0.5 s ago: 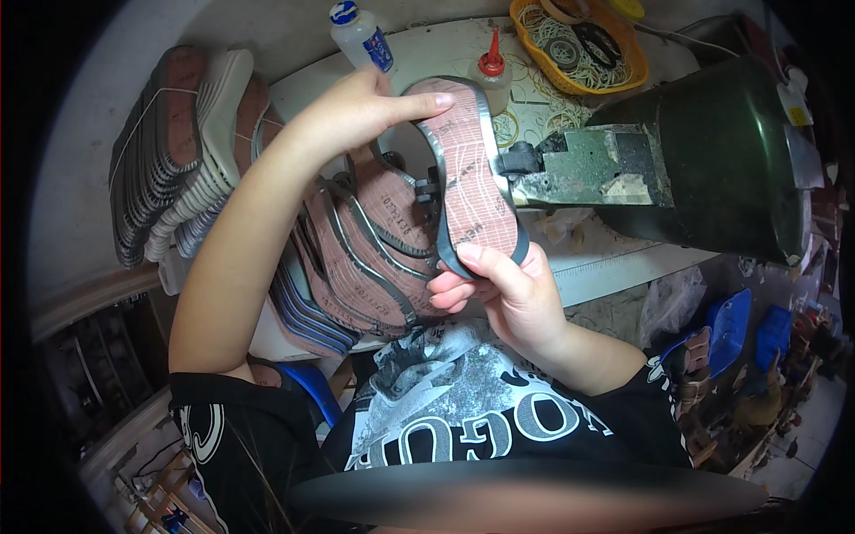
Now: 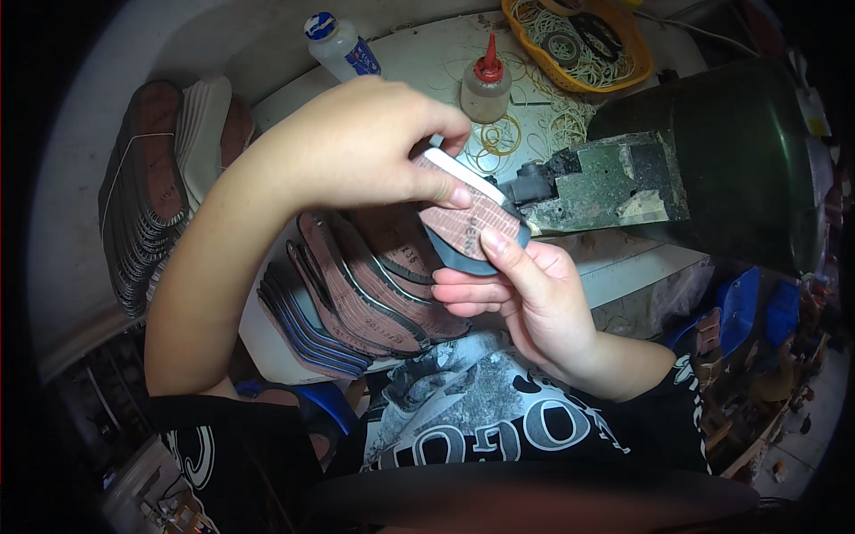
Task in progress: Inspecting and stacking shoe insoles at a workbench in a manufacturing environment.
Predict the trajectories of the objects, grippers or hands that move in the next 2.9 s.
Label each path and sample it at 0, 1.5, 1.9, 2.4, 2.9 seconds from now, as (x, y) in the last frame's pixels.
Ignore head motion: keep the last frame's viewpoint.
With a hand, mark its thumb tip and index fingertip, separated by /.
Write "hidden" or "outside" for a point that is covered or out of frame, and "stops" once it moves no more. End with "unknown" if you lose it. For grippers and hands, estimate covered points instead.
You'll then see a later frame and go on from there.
pink insole with gray edge trim: (464, 214) (418, 257) (341, 328) (336, 293) (336, 293)
pink insole with dark border: (294, 334) (294, 334) (294, 334) (311, 314) (303, 324)
left hand: (464, 198)/(437, 152) (405, 146)/(419, 174) (296, 267)/(342, 272) (296, 301)/(281, 310) (277, 311)/(276, 322)
right hand: (499, 233)/(456, 249) (444, 348)/(456, 332) (389, 398)/(429, 380) (390, 357)/(363, 312) (453, 348)/(445, 336)

